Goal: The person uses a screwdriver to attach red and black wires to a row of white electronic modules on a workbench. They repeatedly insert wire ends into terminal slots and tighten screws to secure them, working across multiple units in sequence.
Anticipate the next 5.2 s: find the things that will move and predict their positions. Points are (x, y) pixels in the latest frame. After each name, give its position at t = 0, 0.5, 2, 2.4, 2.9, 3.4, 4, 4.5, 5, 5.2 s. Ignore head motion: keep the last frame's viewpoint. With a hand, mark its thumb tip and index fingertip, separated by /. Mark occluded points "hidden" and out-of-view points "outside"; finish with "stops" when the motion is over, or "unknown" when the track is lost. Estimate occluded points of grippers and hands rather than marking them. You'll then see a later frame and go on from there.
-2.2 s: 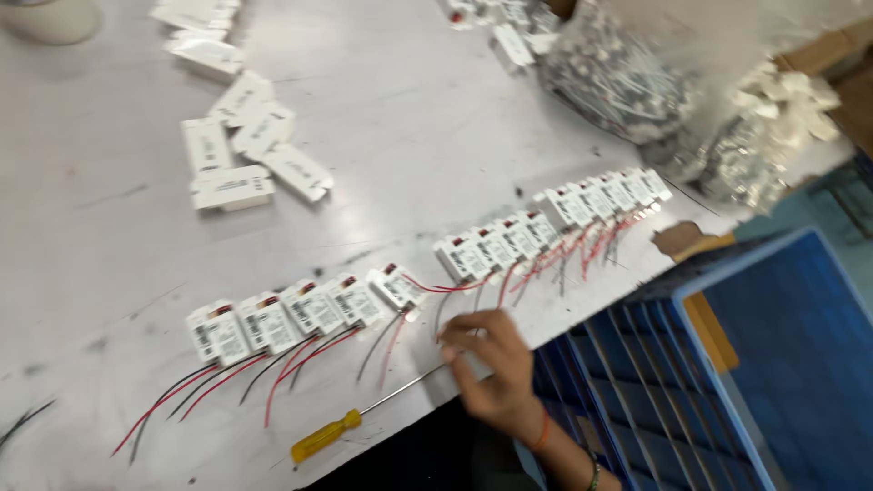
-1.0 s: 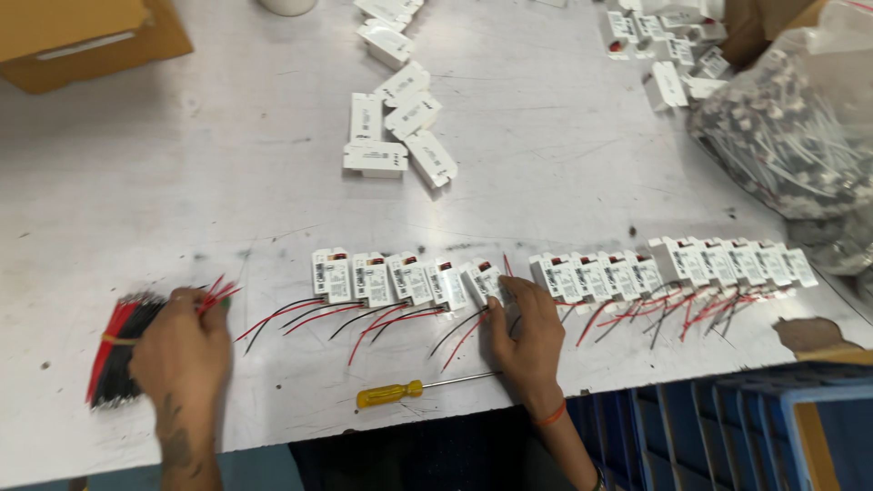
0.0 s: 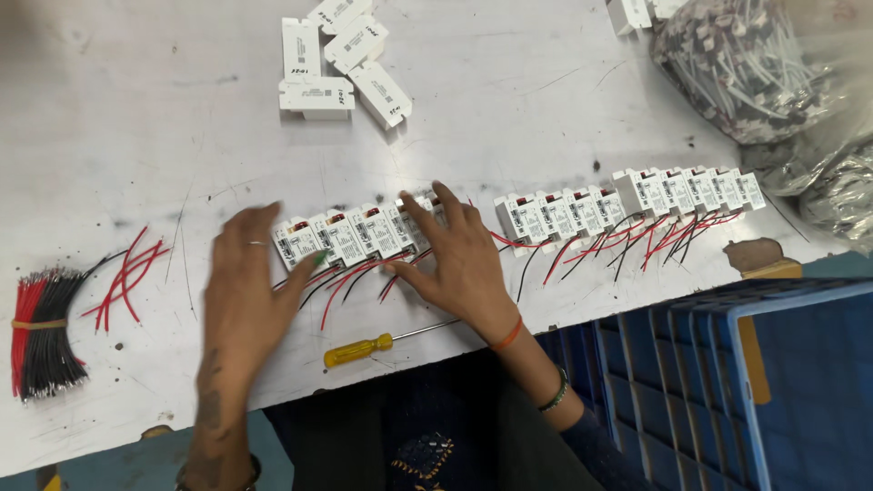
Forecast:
white module with wires: (297, 245) hidden (295, 249) (271, 244) (457, 184) (541, 190) (540, 187) (532, 189) stops
white module with wires: (338, 237) (330, 246) (333, 240) (309, 232) (490, 182) (562, 189) stops
white module with wires: (379, 229) (360, 238) (369, 231) (345, 220) (526, 178) (593, 185) (590, 177) stops
white module with wires: (413, 222) (391, 233) (403, 222) (378, 207) (561, 174) (623, 181) (620, 172) stops
white module with wires: (442, 215) (422, 221) (436, 213) (409, 193) (601, 168) (662, 176) (675, 163) (663, 165) stops
left hand: (319, 262)/(280, 213) (356, 267)/(332, 217) (317, 275)/(288, 260) (288, 270)/(271, 234) (464, 219)/(448, 189) (560, 219)/(544, 188) (560, 213)/(544, 186) (549, 211)/(529, 188) (536, 210)/(529, 184) (534, 213)/(528, 187)
right hand: (389, 265)/(411, 196) (386, 268)/(392, 203) (409, 250)/(419, 193) (408, 235)/(411, 170) (591, 200)/(614, 137) (653, 199)/(678, 158) (680, 187)/(687, 164) (732, 180)/(737, 165) (748, 166)/(755, 157) (752, 168)/(769, 158)

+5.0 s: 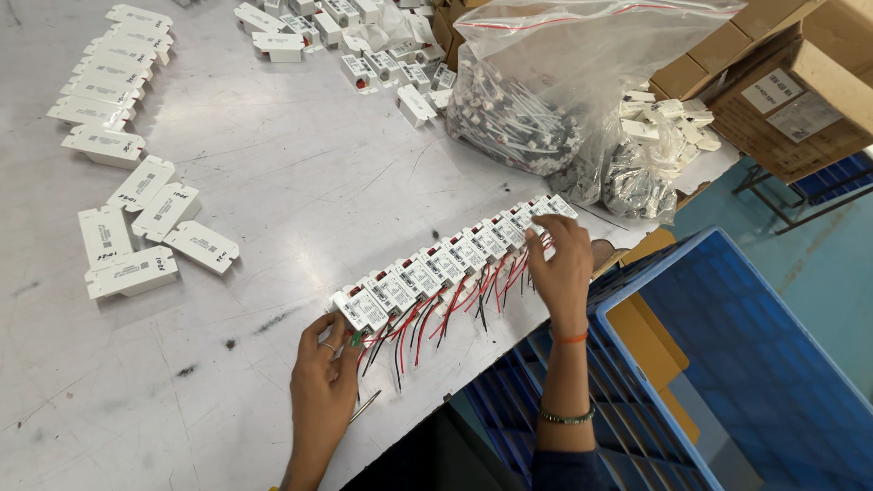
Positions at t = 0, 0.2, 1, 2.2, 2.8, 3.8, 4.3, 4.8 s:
white module with wires: (360, 310) (361, 311) (355, 305) (343, 302) (349, 301) (370, 302) (382, 304) (385, 308)
white module with wires: (390, 292) (390, 292) (390, 292) (380, 283) (387, 284) (400, 285) (450, 259) (450, 259)
white module with wires: (417, 277) (417, 277) (417, 277) (404, 268) (410, 269) (425, 269) (471, 247) (471, 247)
white module with wires: (442, 263) (442, 263) (442, 263) hidden hidden (448, 256) (491, 236) (491, 236)
white module with wires: (465, 252) (465, 252) (461, 243) hidden hidden (469, 242) (509, 226) (509, 226)
left hand: (354, 343)/(344, 315) (356, 345)/(345, 317) (349, 345)/(337, 310) (342, 350)/(317, 309) (359, 365)/(328, 309) (379, 366)/(349, 308) (388, 361)/(360, 309) (362, 330)/(345, 294)
right hand: (530, 232)/(534, 221) (543, 227)/(552, 213) (447, 249)/(456, 231) (400, 252)/(421, 243) (406, 256)/(427, 238) (499, 237)/(500, 224) (560, 239)/(568, 228) (539, 245)/(546, 234)

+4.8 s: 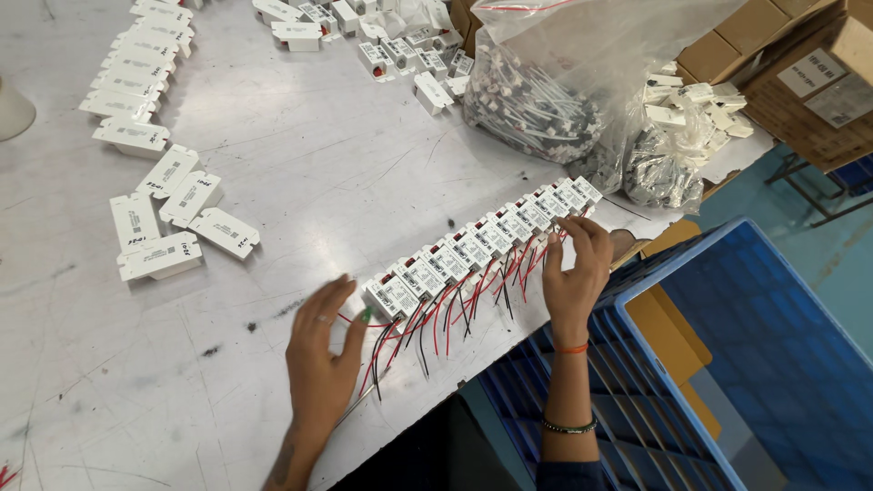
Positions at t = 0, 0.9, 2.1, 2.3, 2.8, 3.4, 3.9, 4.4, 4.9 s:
white module with wires: (391, 297) (443, 264) (423, 255) stops
white module without wires: (160, 256) (160, 256) (225, 358) (222, 367) (254, 362) (305, 379) (236, 366) (220, 366) hidden
white module without wires: (135, 221) (135, 221) (198, 307) (211, 316) (198, 319) (218, 410) (217, 389) hidden hidden
white module without wires: (225, 233) (225, 233) (225, 233) (225, 233) (225, 233) (225, 233) (225, 233) (187, 229) (253, 348)
left hand: (368, 319)/(351, 283) (444, 279)/(435, 215) (164, 323)/(127, 282) (151, 331)/(110, 310) (134, 343)/(153, 318) (186, 387)/(170, 428) (152, 396)/(120, 335) (183, 400)/(177, 362) (181, 399)/(124, 322)
right hand: (553, 234)/(560, 222) (565, 253)/(571, 241) (251, 413)/(237, 381) (194, 433)/(193, 363) (230, 407)/(233, 361) (248, 350)/(307, 368) (174, 385)/(165, 341) (159, 257)/(170, 219) (182, 336)/(209, 327)

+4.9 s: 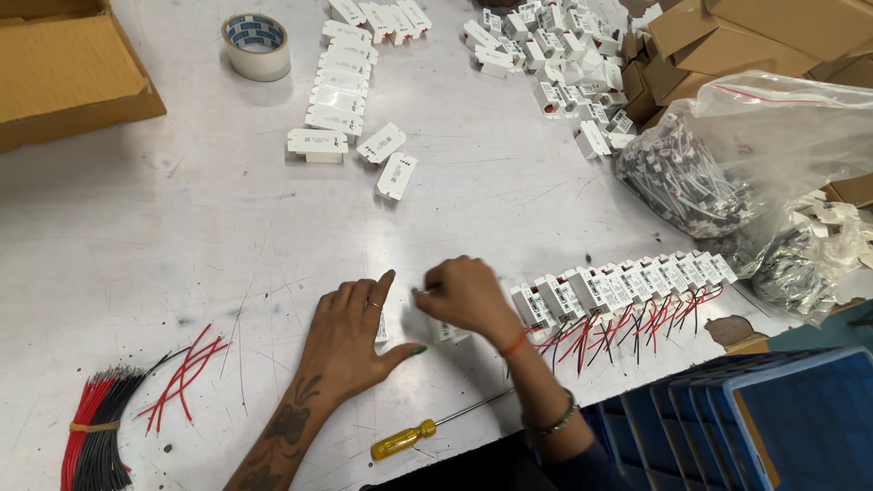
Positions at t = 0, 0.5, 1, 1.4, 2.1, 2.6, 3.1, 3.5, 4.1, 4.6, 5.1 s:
white module with wires: (593, 289) (593, 289) (593, 289) (593, 289) (610, 230) stops
white module with wires: (618, 286) (618, 286) (618, 286) (618, 286) (638, 239) stops
white module with wires: (637, 281) (637, 281) (637, 281) (637, 281) (656, 243) stops
white module with wires: (656, 277) (656, 277) (656, 277) (656, 277) (673, 246) stops
white module with wires: (674, 273) (674, 273) (674, 273) (674, 273) (693, 249) stops
white module with wires: (531, 307) (531, 307) (531, 307) (517, 295) (538, 241) stops
white module with wires: (561, 297) (561, 297) (561, 297) (548, 288) (567, 233) stops
white module without wires: hidden hidden hidden hidden hidden hidden (337, 310) (309, 307) (318, 315) stops
white module without wires: (445, 325) (394, 326) (371, 322) (371, 322) (371, 316) (381, 321) (402, 322) (381, 309) (389, 315) (393, 309) hidden
white module without wires: (396, 176) (396, 176) (396, 176) (396, 176) (396, 176) (396, 176) (398, 174) (404, 209) (434, 276) (432, 278) (414, 301)
left hand: (419, 350)/(388, 270) (417, 340)/(406, 279) (391, 338)/(385, 290) (396, 338)/(389, 294) (400, 331)/(394, 288) (408, 329)/(403, 285) (431, 344)/(430, 287) (405, 328)/(403, 278) (418, 337)/(409, 281) (421, 323)/(402, 273) (433, 324)/(425, 263)
right hand: (417, 296)/(432, 295) (435, 283)/(431, 276) (652, 287)/(689, 271) (523, 330)/(527, 299) (545, 259)/(549, 247) (540, 281)/(529, 255) (400, 191)/(416, 152) (410, 184)/(396, 186) (438, 281)/(436, 257) (441, 310)/(464, 261) (427, 258)/(427, 252)

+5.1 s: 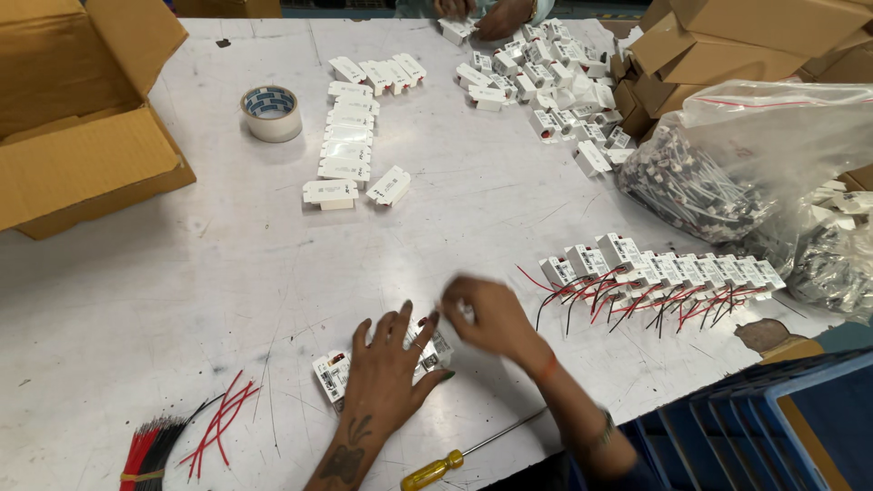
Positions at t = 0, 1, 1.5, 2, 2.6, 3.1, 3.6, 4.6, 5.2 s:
white module without wires: (334, 376) (324, 380) (326, 380) (326, 382) (318, 383) stops
white module without wires: (389, 185) (470, 285) (476, 326) (448, 327) (446, 336) (440, 332) (443, 341) stops
white module without wires: (330, 194) (330, 194) (330, 194) (330, 194) (319, 191) (343, 235) (374, 270) (364, 257) (473, 278)
white module without wires: (344, 172) (344, 172) (344, 172) (344, 172) (331, 168) (350, 213) (363, 249) (361, 242) (477, 259)
white module without wires: (346, 154) (346, 154) (346, 154) (346, 154) (337, 150) (355, 191) (357, 202) (360, 228) (483, 239)
left hand: (448, 371)/(434, 308) (434, 370)/(427, 320) (435, 371)/(430, 321) (439, 371)/(421, 315) (441, 360)/(436, 310) (431, 362)/(428, 315) (432, 373)/(430, 323) (431, 372)/(433, 320) (438, 368)/(444, 314)
right hand: (435, 303)/(435, 297) (487, 266)/(473, 268) (478, 314)/(469, 314) (456, 322)/(448, 300) (304, 198)/(312, 146) (301, 249)/(308, 200) (362, 299)/(320, 235) (357, 275)/(354, 216) (454, 293)/(490, 253)

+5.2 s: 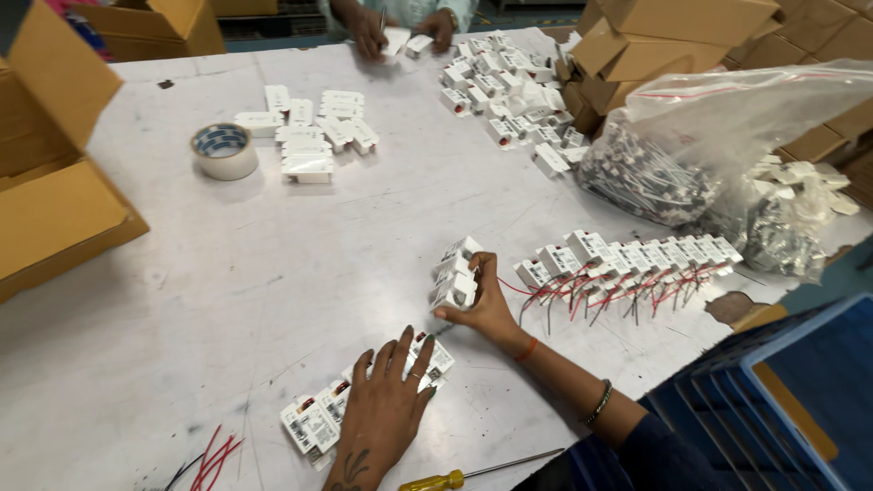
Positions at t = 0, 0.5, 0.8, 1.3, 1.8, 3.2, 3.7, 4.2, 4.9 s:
white module without wires: (336, 409) (340, 404) (341, 408) (340, 407) (344, 407) hidden hidden hidden (409, 381)
white module without wires: (434, 359) (435, 361) (435, 364) (436, 364) (439, 363) hidden hidden hidden (494, 338)
white module without wires: (453, 296) (482, 333) (482, 333) (482, 333) (485, 340) (453, 352) (455, 352) (480, 342) (518, 326)
white module without wires: (454, 276) (455, 293) (457, 296) (466, 305) (469, 313) hidden hidden hidden (531, 310)
white module without wires: (458, 255) (485, 259) (485, 259) (483, 263) (475, 287) hidden hidden hidden (560, 291)
left hand: (430, 393)/(428, 336) (431, 390)/(433, 334) (432, 393)/(432, 338) (433, 392)/(433, 338) (437, 393)/(436, 338) (422, 368)/(414, 325) unknown
right hand: (436, 313)/(467, 268) (480, 358)/(495, 294) (463, 310)/(462, 277) (467, 277)/(476, 256) (477, 358)/(462, 288) (446, 382)/(444, 332) (453, 383)/(445, 336) (475, 389)/(468, 330) (534, 324)/(531, 290)

